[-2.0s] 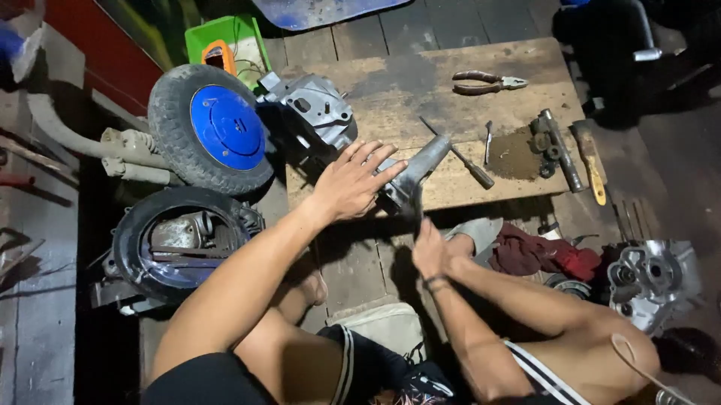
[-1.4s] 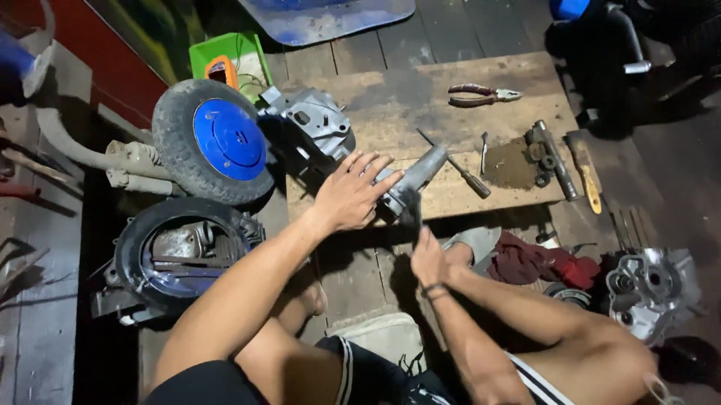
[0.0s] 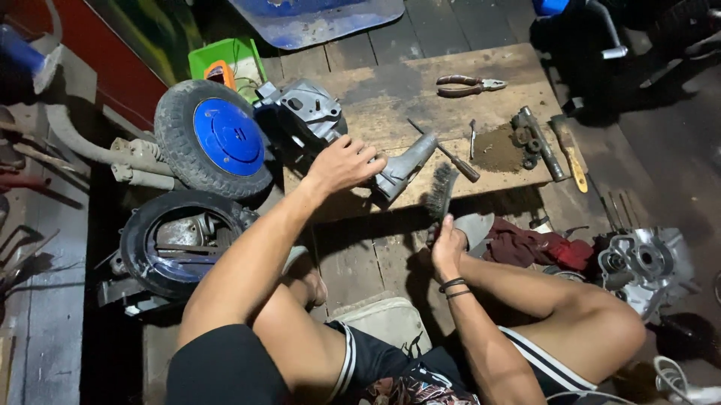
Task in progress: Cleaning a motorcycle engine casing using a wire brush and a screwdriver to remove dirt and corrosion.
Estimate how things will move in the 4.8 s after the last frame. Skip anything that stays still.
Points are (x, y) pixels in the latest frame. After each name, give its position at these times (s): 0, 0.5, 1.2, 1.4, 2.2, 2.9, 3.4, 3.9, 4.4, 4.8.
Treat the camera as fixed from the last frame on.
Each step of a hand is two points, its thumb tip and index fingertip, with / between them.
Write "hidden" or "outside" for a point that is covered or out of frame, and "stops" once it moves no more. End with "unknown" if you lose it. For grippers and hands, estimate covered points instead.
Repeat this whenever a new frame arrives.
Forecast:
grey metal engine casing: (338, 141) (337, 145) (320, 149) (321, 146) (305, 142) (298, 137) (288, 132) (303, 125) (356, 149) (421, 235)
red-handled wire brush: (440, 198) (457, 192) (445, 179) (460, 157) (464, 115) (454, 113) (449, 104) (456, 81) (496, 83) (544, 85)
left hand: (379, 160)/(372, 163) (380, 170)/(374, 172) (310, 143)/(317, 137) (310, 140)/(316, 132) (291, 157)/(280, 137) (271, 135)/(252, 115) (257, 122)/(244, 103) (281, 116)/(267, 93) (360, 145)/(293, 66) (388, 259)/(343, 239)
right hand: (449, 217)/(441, 229) (438, 218)/(453, 222) (427, 205)/(433, 210) (432, 180)/(442, 185) (415, 132)/(416, 147) (406, 134)/(410, 141) (403, 127)/(405, 135) (401, 97)/(409, 106) (470, 27)/(471, 34) (508, 97)/(502, 99)

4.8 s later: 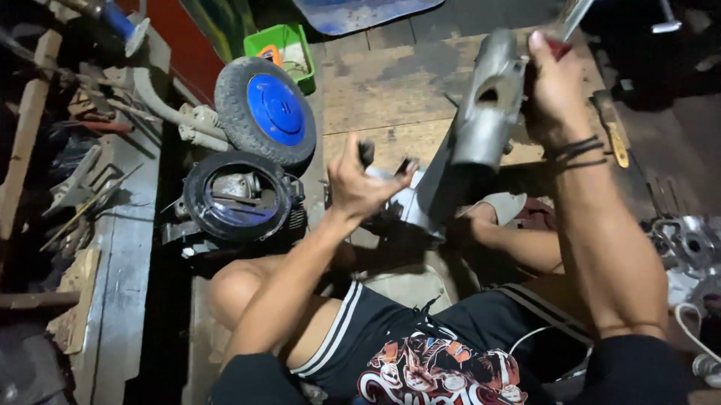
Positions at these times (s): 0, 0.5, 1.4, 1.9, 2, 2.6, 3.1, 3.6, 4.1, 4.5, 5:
grey metal engine casing: (445, 163) (407, 196) (412, 208) (392, 190) (394, 181) (362, 22) (365, 31) (359, 30) (336, 32) (342, 27) (348, 19)
red-handled wire brush: (572, 20) (553, 77) (574, 99) (605, 66) (618, 61) outside outside outside outside outside outside
left hand: (413, 171)/(374, 157) (369, 175)/(346, 164) (376, 193)/(353, 174) (338, 153)/(311, 132) (328, 126)/(306, 103) outside outside outside outside (357, 60)/(318, 8) (356, 51)/outside
right hand: (535, 33)/(531, 40) (504, 109)/(503, 115) (512, 128)/(513, 143) (530, 102)/(535, 114) (549, 95)/(551, 107) outside outside/(495, 16) outside/(488, 16) outside (433, 5)/outside (432, 5)/(457, 1)

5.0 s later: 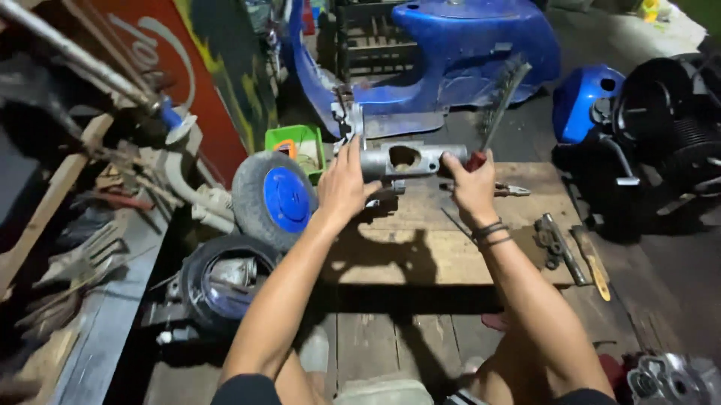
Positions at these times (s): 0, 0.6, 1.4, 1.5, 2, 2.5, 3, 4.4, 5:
grey metal engine casing: (374, 158) (375, 170) (383, 178) (380, 178) (383, 182) (387, 187) (383, 181) (384, 178) (388, 183)
red-handled wire brush: (498, 113) (496, 133) (555, 264) (570, 281) (539, 270) (486, 188) (515, 165) outside (564, 307)
left hand: (378, 185)/(355, 135) (387, 210)/(379, 158) (390, 217)/(385, 166) (388, 216)/(383, 166) (391, 219)/(389, 168) (391, 223)/(396, 180) (386, 220)/(391, 175) (388, 216)/(389, 166) (394, 221)/(394, 171)
right hand: (443, 157)/(463, 156) (448, 180)/(459, 182) (559, 314)/(552, 318) (577, 339)/(577, 347) (540, 311)/(544, 321) (493, 225)/(505, 214) (497, 208)/(508, 199) outside (603, 367)/(608, 337)

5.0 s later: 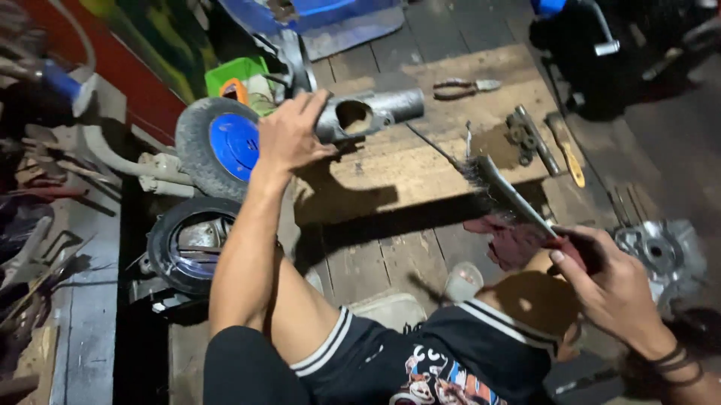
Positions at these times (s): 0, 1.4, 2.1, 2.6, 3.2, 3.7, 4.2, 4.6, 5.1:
grey metal engine casing: (321, 110) (323, 107) (308, 99) (305, 99) (304, 94) (320, 100) (329, 104) (339, 115) (343, 130)
red-handled wire brush: (520, 208) (411, 90) (414, 134) (413, 143) (405, 105) (414, 116) (437, 140) (454, 162) (459, 177)
left hand: (340, 152)/(323, 94) (336, 150)/(328, 102) (322, 144)/(308, 90) (327, 147)/(305, 88) (326, 139)/(307, 83) (333, 142)/(323, 93) (357, 150)/(344, 96) (373, 171)/(376, 125) (380, 176)/(388, 142)
right hand: (557, 260)/(564, 230) (442, 148)/(434, 114) (429, 194)/(436, 172) (420, 203)/(437, 185) (411, 168)/(424, 142) (421, 176)/(434, 151) (442, 199)/(458, 176) (450, 213)/(468, 193) (444, 224)/(459, 207)

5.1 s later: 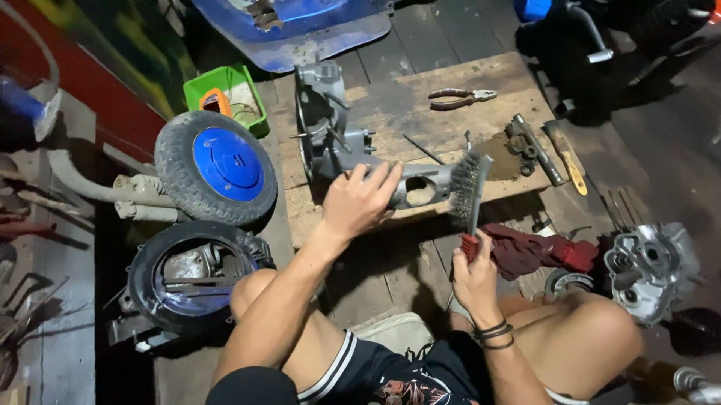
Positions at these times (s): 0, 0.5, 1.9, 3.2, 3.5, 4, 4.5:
grey metal engine casing: (347, 155) (337, 149) (324, 133) (329, 131) (326, 127) stops
red-handled wire brush: (471, 200) (446, 184) (419, 191) (412, 157) (411, 169) (415, 166) (414, 201)
left hand: (388, 202)/(397, 168) (373, 184)/(313, 142) (316, 130)/(312, 138) (335, 136)/(333, 147) (329, 137)/(328, 147) (331, 128)/(328, 140) (329, 131)/(329, 142)
right hand: (458, 251)/(472, 231) (438, 237)/(448, 219) (417, 230)/(423, 223) (408, 197)/(418, 191) (412, 204)/(421, 200) (411, 200)/(421, 196) (412, 231)/(421, 224)

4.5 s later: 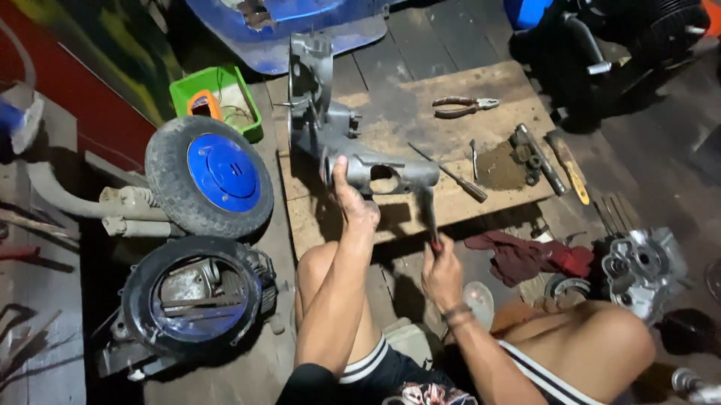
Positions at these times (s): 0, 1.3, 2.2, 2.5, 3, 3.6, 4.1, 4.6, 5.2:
grey metal engine casing: (338, 142) (337, 142) (340, 142) (336, 144) (334, 147) (331, 149) (333, 150) (337, 157) (341, 160)
red-handled wire brush: (429, 216) (430, 216) (429, 192) (432, 218) (438, 224) (462, 217) (452, 239) (419, 207) (417, 173)
left hand: (347, 147)/(343, 156) (348, 149)/(342, 159) (348, 152)/(342, 159) (349, 152)/(343, 160) (341, 153)/(338, 161) (338, 153)/(332, 162) (333, 168)/(340, 165) (339, 183)/(342, 176) (347, 171)/(343, 178)
right hand: (428, 247)/(437, 240) (427, 246)/(435, 240) (423, 231)/(434, 223) (432, 250)/(441, 242) (442, 258)/(450, 250) (450, 250)/(465, 241) (447, 274)/(458, 263) (425, 255)/(430, 229) (426, 224)/(431, 200)

